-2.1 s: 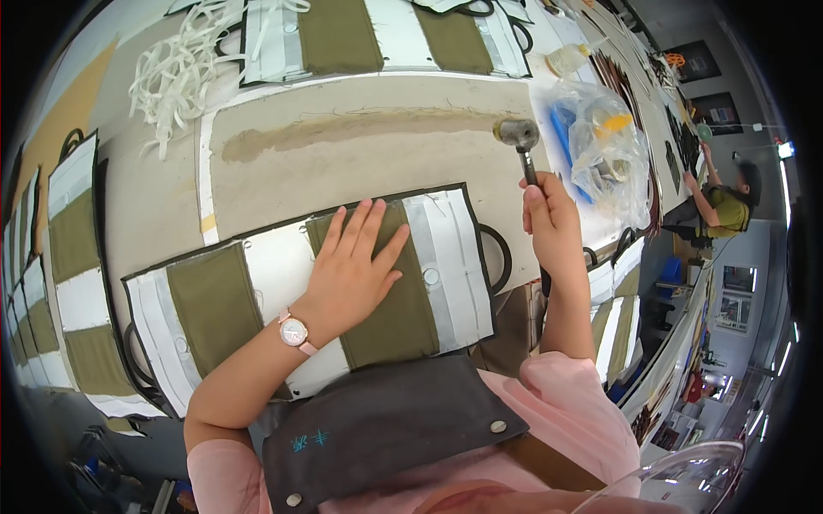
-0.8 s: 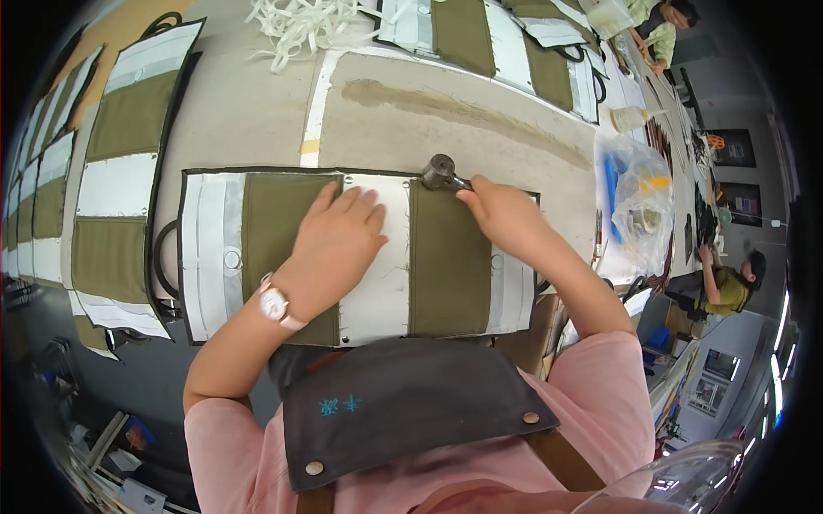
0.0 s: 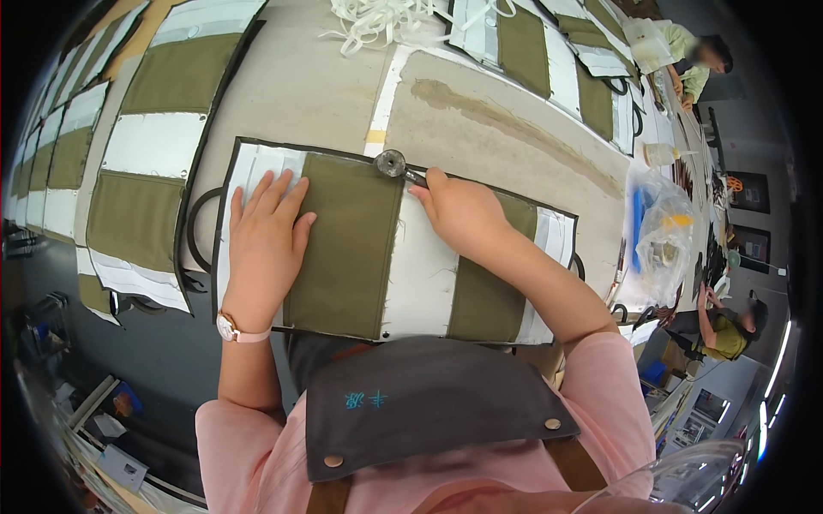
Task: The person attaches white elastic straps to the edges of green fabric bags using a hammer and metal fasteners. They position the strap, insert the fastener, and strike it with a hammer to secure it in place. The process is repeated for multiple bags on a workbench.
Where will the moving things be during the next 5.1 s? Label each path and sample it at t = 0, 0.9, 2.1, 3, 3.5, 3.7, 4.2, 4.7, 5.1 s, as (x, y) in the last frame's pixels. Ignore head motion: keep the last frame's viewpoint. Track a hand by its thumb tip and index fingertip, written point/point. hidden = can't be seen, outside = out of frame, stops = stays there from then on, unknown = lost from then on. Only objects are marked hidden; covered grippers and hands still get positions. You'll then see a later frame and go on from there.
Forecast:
metal hammer with black handle: (419, 180) (366, 110) (605, 223) (616, 246) stops
olive green bag panel with handles: (411, 254) (411, 254) (404, 240) (425, 243) (435, 244) (432, 248) (435, 213) (425, 223) (420, 227)
left hand: (305, 216)/(303, 182) (300, 217)/(299, 180) (197, 240)/(183, 218) unknown
right hand: (418, 183)/(442, 189) (361, 136)/(391, 156) (601, 229)/(606, 229) (675, 296)/(680, 209) (616, 248)/(599, 224) (591, 240)/(591, 223) (600, 242)/(600, 229) (489, 200)/(514, 162) (531, 194)/(560, 176)

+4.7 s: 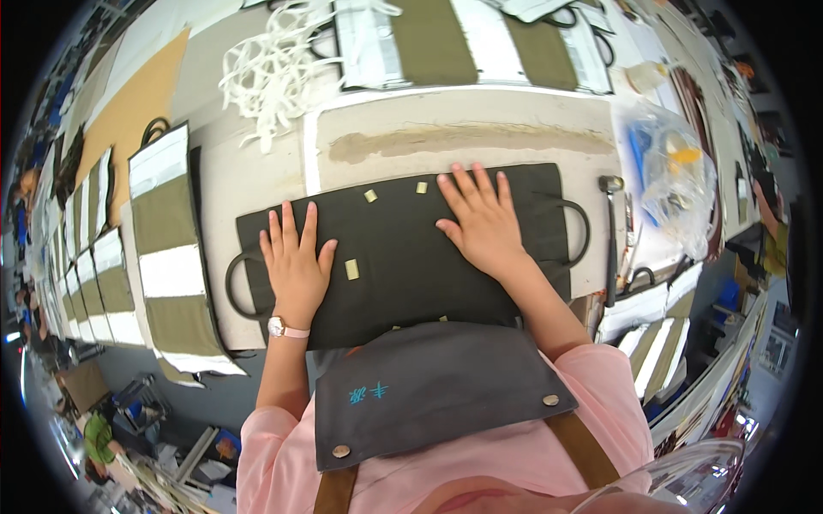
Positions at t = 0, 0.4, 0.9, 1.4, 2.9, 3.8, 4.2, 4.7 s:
olive green bag panel with handles: (405, 254) (401, 259) (396, 258) (375, 262) (180, 258) (169, 252) stops
left hand: (321, 240)/(300, 203) (287, 235)/(254, 211) (242, 299)/(241, 270) (249, 353)/(247, 342) (235, 298)/(219, 276) (180, 265)/(166, 237) (177, 268)/(162, 244) (185, 268)/(174, 243)
right hand: (457, 213)/(469, 167) (509, 184)/(536, 153) (578, 207)/(588, 196) (585, 173)/(586, 172) (217, 300)/(192, 310) outside/(575, 505) (498, 123)/(503, 86) (478, 85)/(475, 64)

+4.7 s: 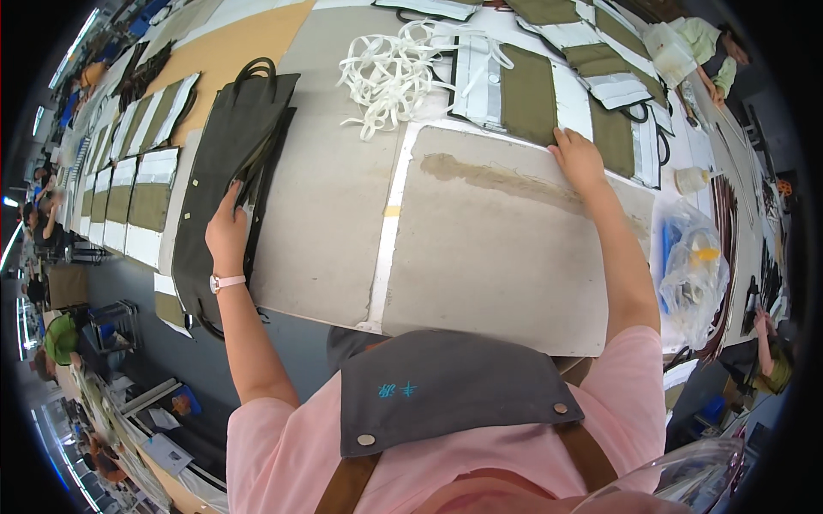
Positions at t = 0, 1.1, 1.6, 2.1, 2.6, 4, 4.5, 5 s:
olive green bag panel with handles: (571, 113) (618, 100) (509, 267) (431, 263) (467, 277) (476, 272) stops
white elastic strap: hidden hidden hidden hidden hidden (633, 158) (674, 245) (505, 300)
left hand: (236, 211)/(235, 183) (260, 202)/(253, 178) (442, 257)/(475, 264) (253, 213)/(253, 194) (287, 219)/(287, 197) (410, 117)/(418, 93) (463, 83)/(451, 66) (488, 291)/(486, 282)
right hand: (553, 151)/(556, 131) (689, 102)/(676, 76) (576, 340)/(561, 300) (569, 303)/(575, 286) (606, 274)/(608, 267) (717, 170)/(707, 190) (682, 271)/(668, 267) (527, 311)/(526, 313)

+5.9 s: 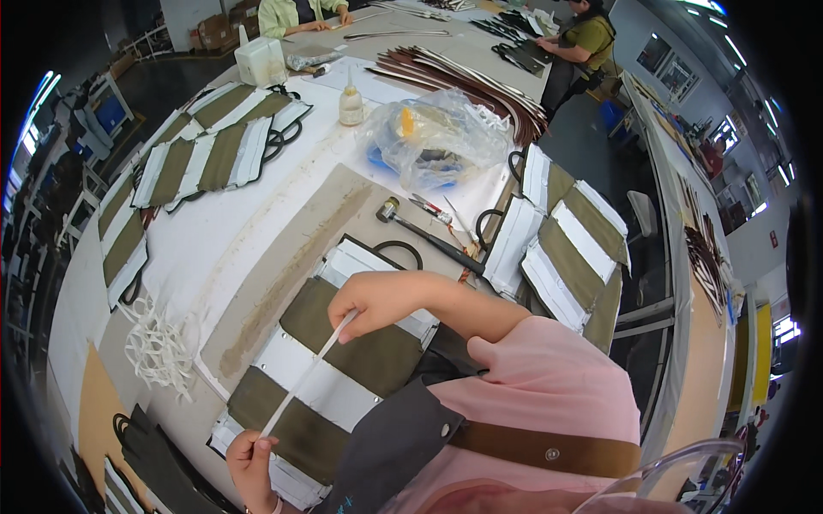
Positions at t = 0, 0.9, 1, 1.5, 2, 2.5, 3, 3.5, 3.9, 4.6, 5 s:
white elastic strap: (302, 378) (283, 361) (286, 359) (297, 352) (271, 376) (314, 333) (328, 296) (318, 248) (270, 418) (286, 401) (272, 362)
left hand: (260, 435)/(265, 439) (203, 470)/(205, 463) (215, 456)/(212, 450) (245, 433)/(242, 431) (239, 436)/(235, 435) (226, 456)/(211, 442) (217, 451)/(203, 434) (251, 442)/(237, 423) (274, 425)/(251, 401) (254, 442)/(257, 446) (257, 436)/(259, 437)
right hand: (343, 343)/(348, 334) (354, 272)/(361, 274) (350, 266)/(358, 267) (357, 252)/(368, 248) (269, 383)/(248, 374) (275, 378)/(275, 373) (344, 313)/(341, 308) (336, 274)/(332, 264) (276, 415)/(278, 414) (331, 369)/(332, 356) (264, 423)/(261, 419)

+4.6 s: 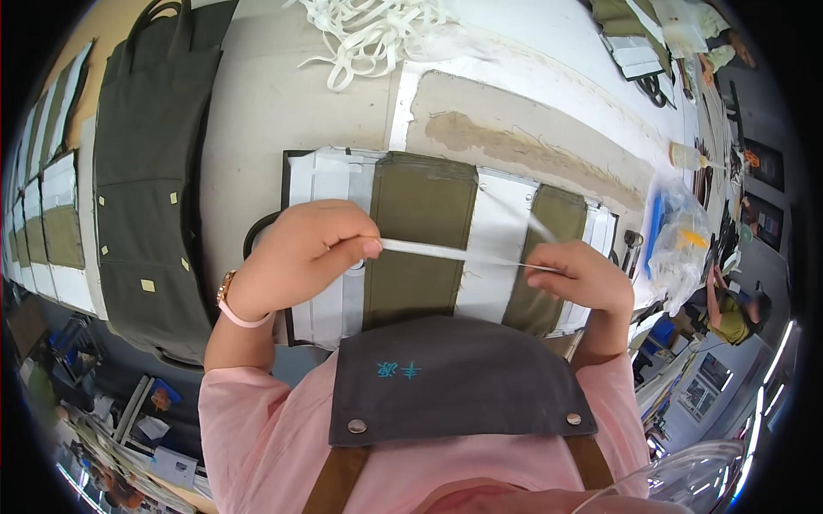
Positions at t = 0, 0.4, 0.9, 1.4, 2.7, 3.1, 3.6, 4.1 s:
white elastic strap: (469, 256) (532, 230) (506, 203) (511, 202) (497, 201) (421, 174) stops
left hand: (378, 248)/(370, 251) (377, 235)/(372, 235) (317, 175)/(314, 172) (336, 209)/(345, 168) (338, 209)/(351, 164) (357, 219)/(355, 164) (359, 214)/(378, 167) (366, 209)/(381, 163)
right hand: (531, 286)/(535, 273) (404, 231)/(396, 215) (360, 167)/(368, 175) (363, 160)/(374, 171) (396, 177)/(381, 167) (437, 183)/(418, 170) stops

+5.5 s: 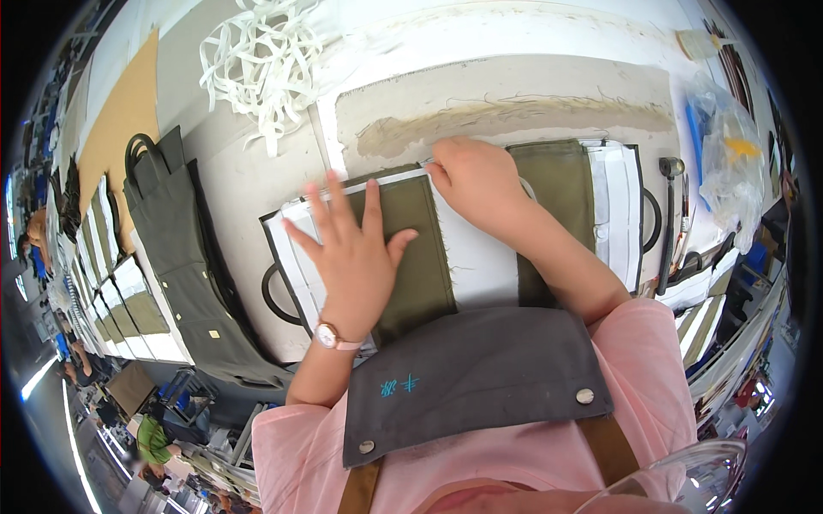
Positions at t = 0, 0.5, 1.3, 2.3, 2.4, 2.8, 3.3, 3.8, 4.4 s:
white elastic strap: (418, 172) (453, 165) (478, 163) (481, 158) (482, 158) (481, 159) (492, 156) (489, 156) (481, 155)
left hand: (408, 228)/(378, 176) (437, 227)/(398, 168) (469, 213)/(445, 158) (484, 202)/(495, 164) (484, 202)/(495, 164) (482, 193)/(490, 159) (488, 194)/(500, 157) (498, 196)/(510, 158) (510, 200)/(515, 157)
right hand: (431, 165)/(447, 167) (471, 164)/(488, 172) (502, 175)/(520, 179) (512, 152)/(526, 156) (512, 152)/(526, 156) (512, 150)/(528, 155) (562, 150)/(574, 154) (559, 149)/(570, 154) (556, 149)/(568, 151)

